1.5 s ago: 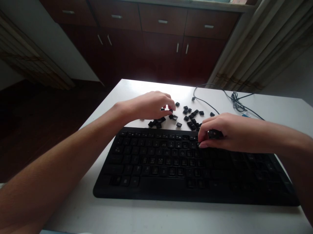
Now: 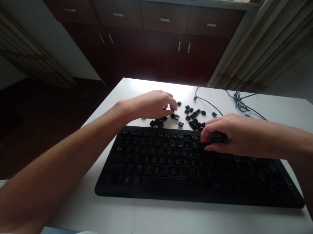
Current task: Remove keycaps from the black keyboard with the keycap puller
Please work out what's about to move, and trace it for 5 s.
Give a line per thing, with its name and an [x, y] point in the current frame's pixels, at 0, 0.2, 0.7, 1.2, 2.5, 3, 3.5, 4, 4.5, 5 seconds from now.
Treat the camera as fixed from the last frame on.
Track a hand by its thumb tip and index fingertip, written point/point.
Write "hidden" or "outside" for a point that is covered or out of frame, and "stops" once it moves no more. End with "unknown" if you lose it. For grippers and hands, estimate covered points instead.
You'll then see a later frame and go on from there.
bunch of black keycaps: [219, 137] [219, 137] [221, 137] [219, 136] [236, 126] [238, 129] [240, 129] hidden hidden hidden
black keycap: [173, 110] [172, 110] [173, 110] [200, 129] [200, 146] [200, 145] [200, 145] hidden hidden hidden
left hand: [172, 112]/[177, 112] [172, 112]/[177, 112] [173, 112]/[178, 112] [196, 132]/[202, 134] [201, 150]/[202, 146] [200, 148]/[201, 144] [200, 150]/[201, 142] [201, 155]/[203, 142] [202, 154]/[203, 143] [202, 154]/[202, 145]
right hand: [209, 149]/[205, 146] [209, 149]/[204, 145] [209, 149]/[207, 146] [210, 147]/[209, 147] [213, 92]/[235, 112] [214, 92]/[233, 113] [218, 92]/[239, 114] [214, 109]/[232, 137] [216, 107]/[238, 137] [206, 118]/[219, 147]

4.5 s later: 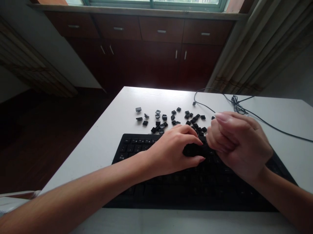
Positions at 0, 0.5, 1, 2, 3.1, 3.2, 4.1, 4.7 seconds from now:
left hand: [204, 159]/[204, 148] [204, 159]/[204, 149] [204, 159]/[205, 147] [188, 131]/[192, 129] [191, 125]/[192, 125] [190, 125]/[192, 125] [189, 120]/[191, 122] [187, 121]/[189, 121]
right hand: [214, 113]/[238, 142] [206, 124]/[221, 152] [216, 113]/[239, 139] [207, 122]/[201, 116] [208, 122]/[205, 122] stops

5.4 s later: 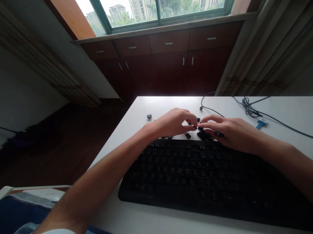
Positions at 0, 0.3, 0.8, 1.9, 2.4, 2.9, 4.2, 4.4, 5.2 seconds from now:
left hand: [195, 129]/[198, 128] [195, 128]/[201, 128] [195, 130]/[199, 132] [192, 123]/[195, 125] [188, 121]/[192, 122] [190, 119]/[192, 120] stops

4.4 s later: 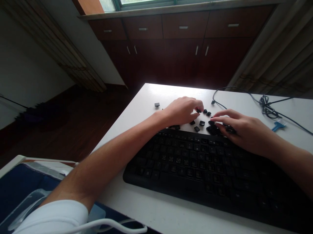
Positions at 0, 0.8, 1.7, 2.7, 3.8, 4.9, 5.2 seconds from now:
left hand: [199, 113]/[203, 112] [201, 112]/[204, 111] [186, 128]/[189, 123] [172, 173]/[172, 151] [166, 174]/[166, 157] stops
right hand: [220, 126]/[211, 122] [219, 127]/[211, 122] [223, 127]/[212, 117] [195, 185]/[187, 168] [186, 174]/[186, 156] [188, 176]/[186, 156] [191, 174]/[192, 157]

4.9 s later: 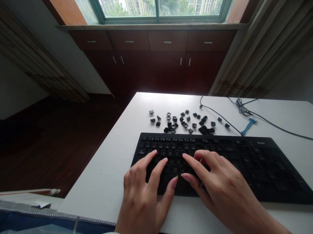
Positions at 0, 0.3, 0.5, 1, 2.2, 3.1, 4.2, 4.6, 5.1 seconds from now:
bunch of black keycaps: hidden hidden hidden hidden [242, 193] [225, 198] [226, 200] [221, 195] [217, 198]
left hand: [166, 177]/[166, 160] [166, 176]/[166, 161] [166, 176]/[165, 160] [166, 176]/[166, 161] [167, 176]/[166, 161] [168, 177]/[166, 161] [173, 176]/[174, 155] [177, 176]/[177, 155] [174, 177]/[176, 155]
right hand: [189, 174]/[185, 156] [191, 171]/[190, 156] [198, 179]/[193, 167] [200, 186]/[195, 171] [216, 181]/[219, 177] [207, 181]/[208, 174] [208, 183]/[208, 175] [202, 180]/[202, 167] [200, 186]/[199, 172]

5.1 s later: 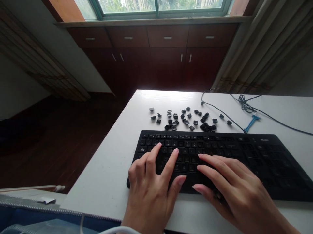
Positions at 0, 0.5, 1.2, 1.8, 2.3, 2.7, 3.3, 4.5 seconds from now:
bunch of black keycaps: [219, 195] [219, 198] [220, 203] [221, 199] [220, 199] [216, 189] [222, 201] [222, 201]
left hand: [175, 174]/[177, 152] [168, 173]/[165, 151] [166, 173]/[165, 157] stops

